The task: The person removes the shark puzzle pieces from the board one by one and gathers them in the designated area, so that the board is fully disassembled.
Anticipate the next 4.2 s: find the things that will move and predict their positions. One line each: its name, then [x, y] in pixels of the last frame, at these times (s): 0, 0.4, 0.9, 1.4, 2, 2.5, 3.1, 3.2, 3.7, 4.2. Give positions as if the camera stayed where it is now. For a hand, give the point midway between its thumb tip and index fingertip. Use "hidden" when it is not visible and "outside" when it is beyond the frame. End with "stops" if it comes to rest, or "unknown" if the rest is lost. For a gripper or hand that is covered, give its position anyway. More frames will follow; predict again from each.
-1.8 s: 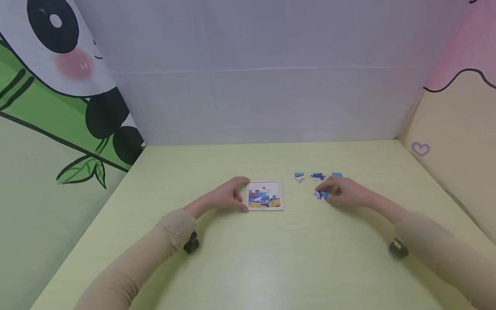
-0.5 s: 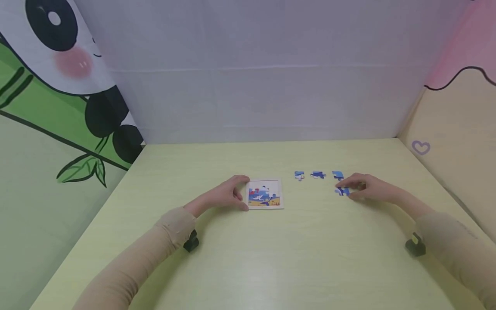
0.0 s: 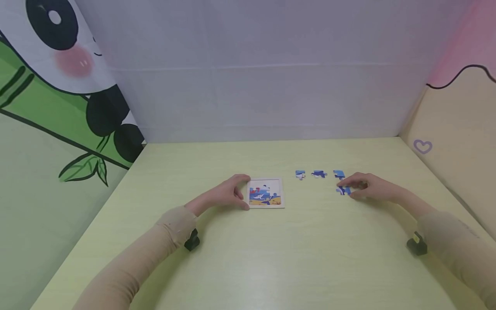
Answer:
right hand: [336, 190] [336, 190] [336, 190] [336, 190] [336, 189] [318, 178] [285, 172] [282, 172] [264, 179] [257, 191]

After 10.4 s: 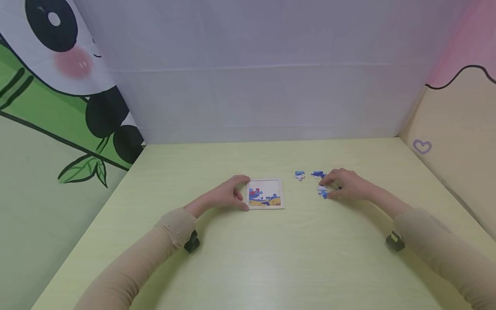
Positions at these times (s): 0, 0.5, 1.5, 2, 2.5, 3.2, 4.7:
blue and red puzzle piece: [255, 193] [255, 193] [255, 193] [255, 193] [255, 193] [255, 193] [278, 188]
right hand: [316, 190] [316, 190] [291, 181] [265, 180] [251, 190] [250, 192] [272, 187]

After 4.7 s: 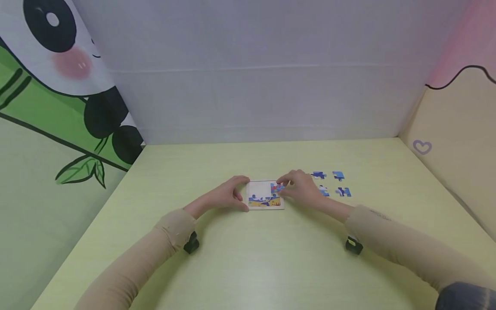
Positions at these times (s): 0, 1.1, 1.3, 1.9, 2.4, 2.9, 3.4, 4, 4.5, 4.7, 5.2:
blue and red puzzle piece: [277, 189] [302, 194] stops
right hand: [271, 188] [296, 194] [297, 193] [297, 193] [297, 193] [291, 188] [279, 187] [268, 194] [265, 199] stops

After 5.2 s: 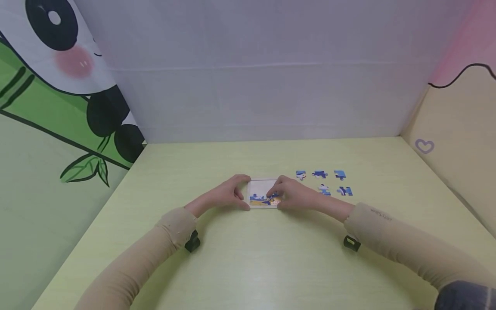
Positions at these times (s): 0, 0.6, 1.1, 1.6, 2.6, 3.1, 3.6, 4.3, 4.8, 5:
orange and blue puzzle corner piece: [275, 200] [275, 199] [283, 197] [302, 202] [339, 214] [349, 210] [353, 209] stops
right hand: [266, 201] [267, 199] [275, 198] [292, 203] [328, 216] [338, 211] [343, 209] [343, 211] [340, 210] [336, 206]

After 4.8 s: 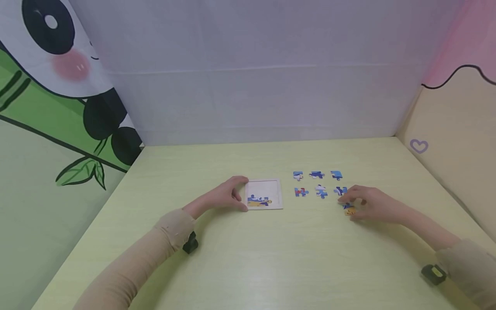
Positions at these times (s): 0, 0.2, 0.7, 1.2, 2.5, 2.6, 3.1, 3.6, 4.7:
yellow and navy puzzle edge piece: [263, 202] [263, 202] [263, 202] [263, 202] [261, 202] [261, 202] [261, 201] [265, 203] [300, 216]
right hand: [336, 209] [333, 206] [312, 198] [281, 191] [254, 202] [253, 203] [253, 204] [259, 203] [293, 215]

